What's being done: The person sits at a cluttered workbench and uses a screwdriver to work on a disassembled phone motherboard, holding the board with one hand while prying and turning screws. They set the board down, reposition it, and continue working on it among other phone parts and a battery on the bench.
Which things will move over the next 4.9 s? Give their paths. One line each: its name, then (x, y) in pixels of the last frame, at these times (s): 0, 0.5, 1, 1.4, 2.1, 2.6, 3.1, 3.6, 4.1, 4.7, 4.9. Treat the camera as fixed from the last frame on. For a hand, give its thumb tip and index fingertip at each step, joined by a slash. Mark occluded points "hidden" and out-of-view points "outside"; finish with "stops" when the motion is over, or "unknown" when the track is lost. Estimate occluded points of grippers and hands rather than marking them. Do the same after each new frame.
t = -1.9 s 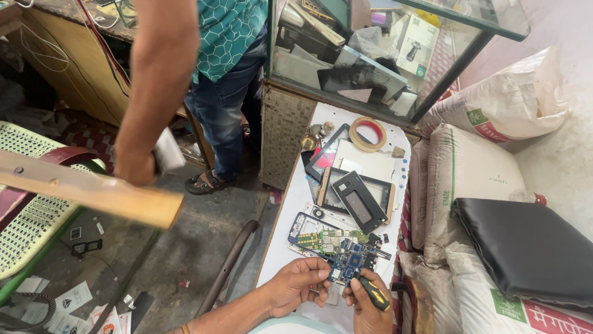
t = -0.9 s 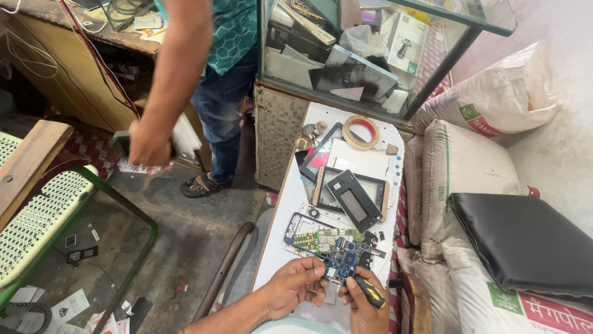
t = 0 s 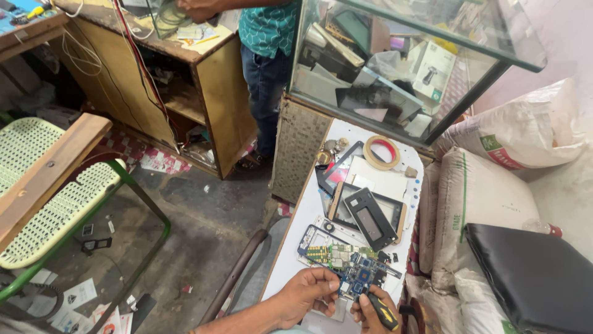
blue phone motherboard: (361, 276) (359, 277) (355, 276) (351, 273) (349, 273) (349, 273) (349, 273) (318, 253) (276, 215) (258, 133) (267, 78)
yellow and black screwdriver: (382, 311) (378, 307) (379, 308) (372, 308) (425, 318) (411, 300) (410, 291) (376, 245) (327, 191) (317, 94) (336, 34)
white work board with phone parts: (353, 233) (353, 233) (353, 233) (353, 233) (346, 240) (348, 240) (348, 239) (303, 223) (258, 193) (244, 88) (245, 19)
left hand: (334, 282)/(335, 287) (336, 285)/(337, 288) (294, 225)/(296, 222) (302, 220)/(295, 205) (300, 224)/(305, 225) (303, 221)/(308, 223) (304, 208)/(311, 213) (256, 203)/(265, 208) (206, 186)/(217, 190) (170, 108)/(180, 115) (163, 46)/(176, 60)
right hand: (361, 292)/(363, 282) (357, 282)/(359, 273) (358, 297)/(365, 288) (356, 294)/(366, 285) (408, 292)/(421, 288) (401, 277)/(400, 268) (399, 273)/(399, 264) (359, 233)/(358, 225) (304, 178)/(301, 173) (301, 92)/(295, 93) (322, 34)/(314, 36)

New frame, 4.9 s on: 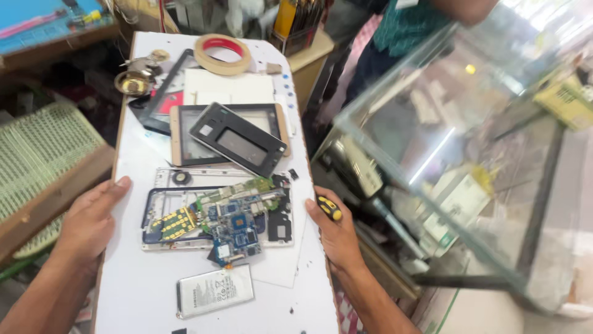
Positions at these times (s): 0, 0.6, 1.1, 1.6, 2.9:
blue phone motherboard: (235, 228) (410, 169) (461, 193) (441, 166) (429, 146)
yellow and black screwdriver: (327, 206) (519, 212) (539, 241) (509, 211) (479, 211)
white work board with phone parts: (215, 190) (404, 138) (460, 168) (445, 141) (453, 127)
left hand: (126, 179)/(145, 179) (350, 63)/(354, 77) (440, 101)/(431, 117) (414, 85)/(403, 86) (431, 168)/(444, 121)
right hand: (309, 205)/(306, 193) (494, 193)/(489, 182) (522, 225)/(528, 219) (497, 197)/(514, 192) (460, 196)/(475, 184)

